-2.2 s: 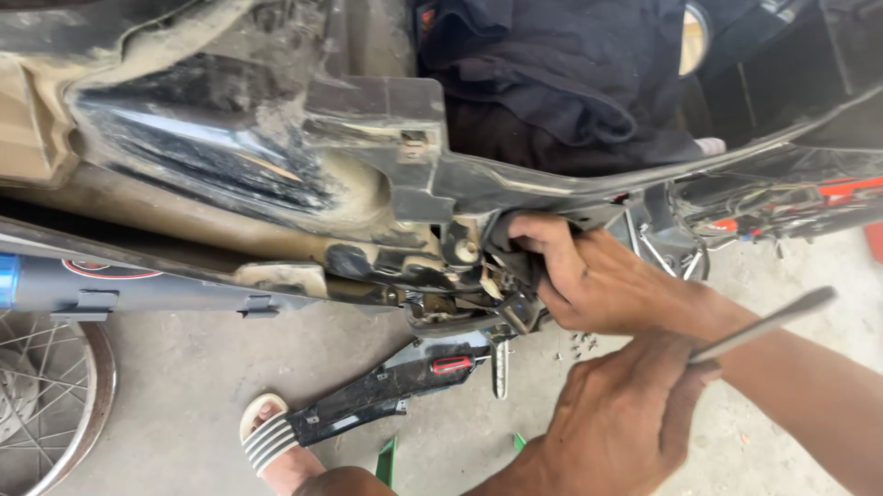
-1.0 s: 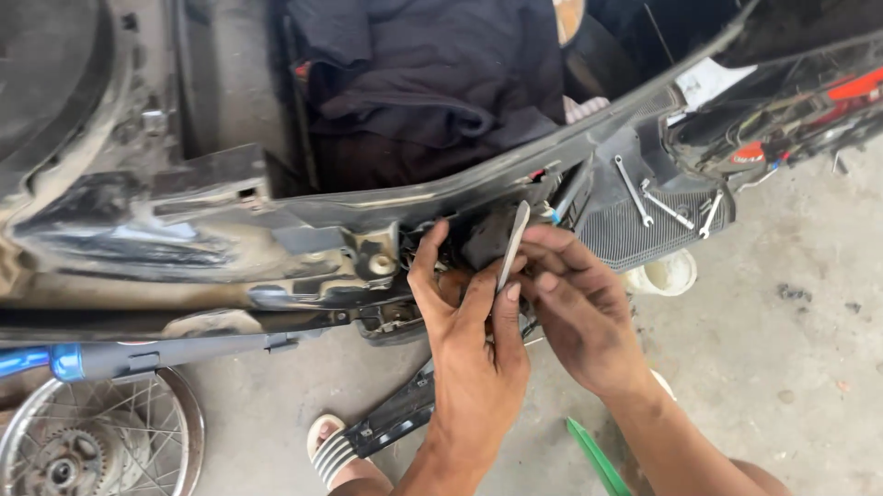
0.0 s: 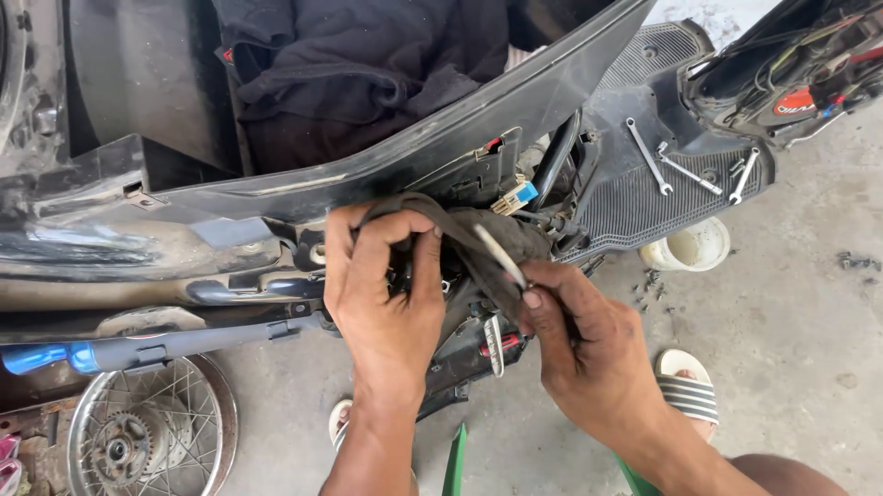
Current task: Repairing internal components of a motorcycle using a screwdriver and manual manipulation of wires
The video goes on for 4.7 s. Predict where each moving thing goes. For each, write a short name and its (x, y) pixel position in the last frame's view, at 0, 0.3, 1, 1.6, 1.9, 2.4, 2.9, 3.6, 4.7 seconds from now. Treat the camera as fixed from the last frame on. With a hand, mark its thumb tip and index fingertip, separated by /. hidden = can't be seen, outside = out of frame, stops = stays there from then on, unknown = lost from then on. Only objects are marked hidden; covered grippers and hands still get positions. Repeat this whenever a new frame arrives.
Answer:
flathead screwdriver with orange and grey handle: (526, 287) (518, 283) (504, 297) (525, 337) (519, 298) (533, 306) (513, 304) (566, 277) (587, 217)
dark grey rag: (466, 242) (465, 249) (466, 253) (489, 224) (460, 227) (462, 236) (450, 223) (460, 222) (448, 202)
left hand: (436, 237)/(433, 226) (447, 247)/(412, 206) (458, 296)/(478, 231) (463, 222)/(474, 217) (423, 216)/(398, 205) (439, 217)/(433, 215) (453, 238)/(434, 203) (493, 227)/(466, 195) (522, 242)/(480, 168)
right hand: (528, 304)/(519, 281) (522, 298)/(512, 275) (498, 320)/(483, 283) (509, 366)/(493, 284) (538, 357)/(554, 307) (555, 404)/(595, 358) (514, 361)/(541, 348) (571, 334)/(593, 303) (600, 248)/(641, 204)

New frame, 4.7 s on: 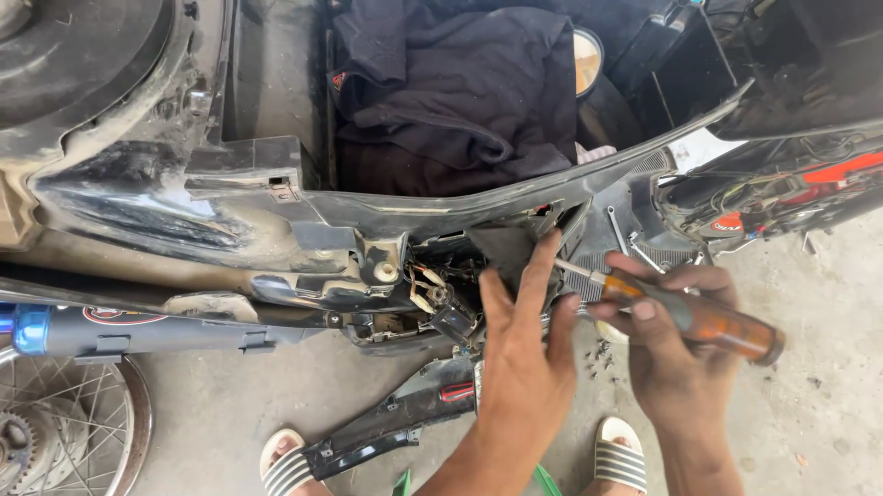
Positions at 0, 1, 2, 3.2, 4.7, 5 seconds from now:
flathead screwdriver with orange and grey handle: (628, 288) (628, 294) (620, 287) (544, 334) (631, 354) (591, 356)
dark grey rag: (509, 255) (506, 252) (508, 265) (464, 278) (488, 317) (481, 299)
left hand: (575, 302)/(554, 233) (570, 314)/(548, 238) (558, 303)/(535, 245) (514, 317)/(478, 260) (482, 300)/(478, 273) (494, 315)/(492, 272)
right hand: (640, 317)/(676, 285) (641, 316)/(680, 293) (625, 306)/(656, 279) (535, 373)/(575, 360) (648, 383)/(681, 358) (586, 386)/(628, 372)

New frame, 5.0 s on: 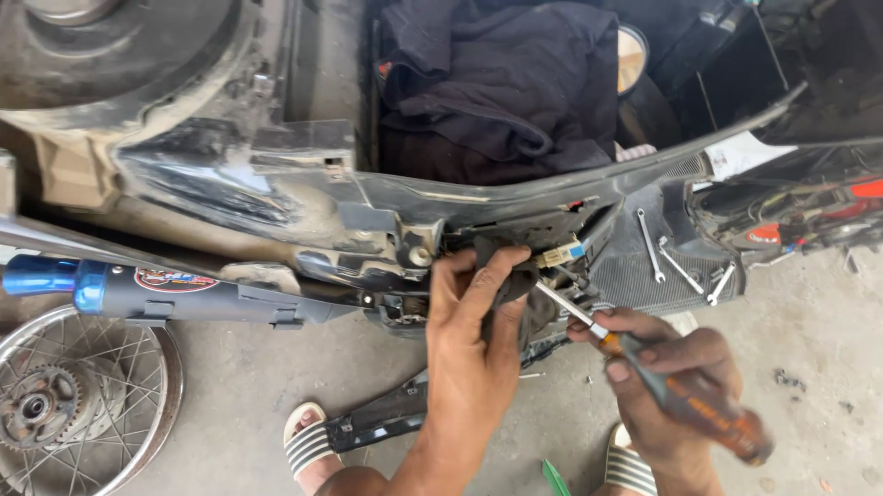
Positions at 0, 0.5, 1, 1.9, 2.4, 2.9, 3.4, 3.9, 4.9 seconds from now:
flathead screwdriver with orange and grey handle: (615, 344) (571, 341) (512, 342) (573, 326) (562, 323) (568, 338) (555, 354) (562, 325) (560, 331)
dark grey rag: (512, 281) (487, 267) (479, 265) (477, 271) (478, 262) (490, 277) (495, 272) (508, 270) (496, 270)
left hand: (522, 298)/(525, 255) (527, 309)/(502, 252) (471, 303)/(476, 256) (530, 332)/(516, 262) (518, 334)/(515, 273) (533, 327)/(514, 274) (528, 333)/(513, 284) (539, 343)/(528, 307) (578, 345)/(532, 276)
right hand: (608, 373)/(653, 361) (557, 362)/(596, 355) (486, 360)/(510, 359) (556, 334)/(603, 332) (547, 347)/(589, 344) (598, 417)/(581, 342) (561, 408)/(563, 341) (572, 377)/(570, 316) (574, 360)/(568, 334)

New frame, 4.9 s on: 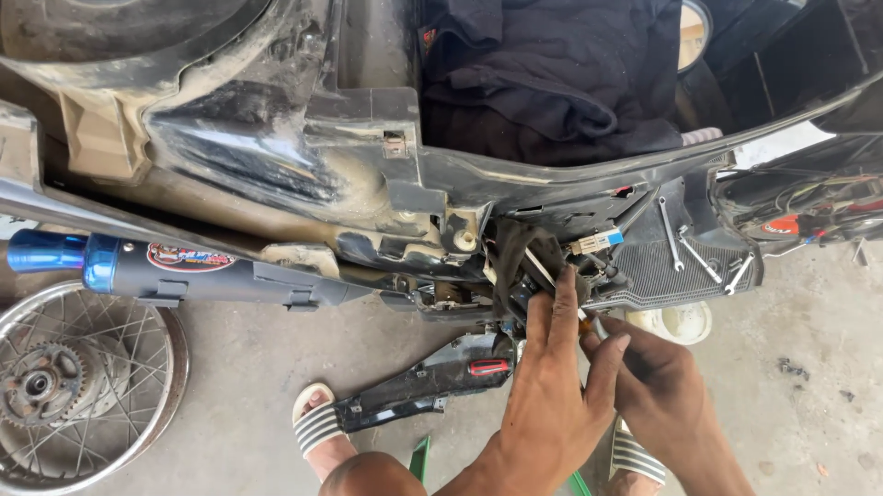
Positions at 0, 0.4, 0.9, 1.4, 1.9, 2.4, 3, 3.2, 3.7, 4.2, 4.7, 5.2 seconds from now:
flathead screwdriver with orange and grey handle: (586, 325) (582, 319) (571, 325) (536, 354) (515, 344) (516, 332) (582, 340) (572, 327) (580, 329) (682, 338) (702, 333) (669, 371)
dark grey rag: (530, 260) (526, 259) (524, 259) (526, 267) (526, 269) (530, 272) (534, 269) (524, 271) (517, 276) (571, 291) (594, 285) (580, 282)
left hand: (619, 343)/(569, 268) (612, 347)/(568, 273) (598, 349)/(561, 281) (581, 354)/(549, 296) (522, 336)/(541, 291) (524, 339)/(540, 291) (570, 347)/(579, 302) (567, 341)/(564, 291) (579, 339)/(562, 291) (568, 289)/(560, 265) (566, 241)/(563, 223) (574, 241)/(566, 216)
right hand: (601, 356)/(594, 328) (599, 353)/(588, 320) (584, 357)/(578, 332) (568, 381)/(540, 386) (544, 368)/(500, 374) (545, 363)/(506, 350) (585, 370)/(599, 365) (575, 356)/(594, 347) (585, 356)/(607, 355) (681, 369)/(714, 349) (688, 365)/(720, 333) (657, 401)/(654, 365)

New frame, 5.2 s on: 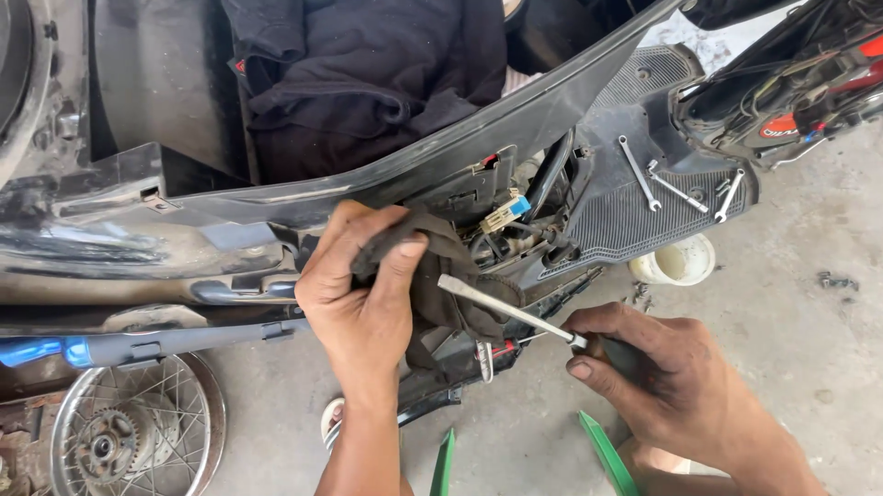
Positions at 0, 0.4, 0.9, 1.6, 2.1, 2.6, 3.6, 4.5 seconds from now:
flathead screwdriver with orange and grey handle: (582, 343) (573, 349) (577, 339) (582, 307) (573, 317) (572, 339) (487, 316) (486, 312)
dark grey rag: (440, 280) (428, 296) (464, 292) (475, 308) (488, 315) (470, 323) (412, 274) (415, 274)
left hand: (424, 239)/(408, 216) (422, 277)/(412, 261) (390, 294)/(401, 255) (458, 280)/(441, 254) (468, 290)/(455, 265) (441, 304)/(445, 271) (381, 274)/(423, 235) (394, 274)/(436, 237)
right hand: (573, 377)/(565, 341) (568, 376)/(562, 352) (561, 367)/(561, 323) (565, 340)/(578, 298) (570, 352)/(560, 310) (568, 389)/(578, 340) (480, 320)/(482, 300) (498, 318)/(489, 299)

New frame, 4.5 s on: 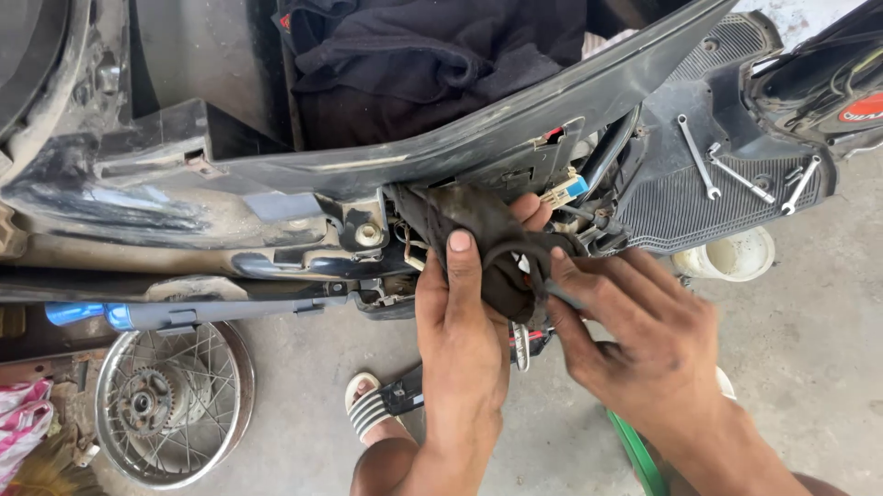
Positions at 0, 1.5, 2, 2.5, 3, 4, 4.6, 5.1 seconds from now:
flathead screwdriver with orange and grey handle: (555, 288) (549, 294) (648, 227) (636, 169) (667, 134) (595, 209) (588, 226) (573, 231)
dark grey rag: (483, 242) (501, 255) (530, 241) (525, 220) (483, 244) (517, 219) (491, 206) (498, 223)
left hand: (463, 240)/(504, 206) (468, 228)/(499, 215) (488, 214)/(522, 203) (465, 189)/(507, 186) (450, 191)/(467, 218) (487, 211)/(503, 187) (464, 192)/(498, 188) (466, 208)/(495, 196)
right hand: (566, 295)/(561, 273) (543, 304)/(547, 293) (687, 239)/(734, 216) (678, 158)/(703, 106) (708, 63)/(714, 57) (661, 248)/(726, 175) (669, 244)/(684, 274) (637, 251)/(672, 259)

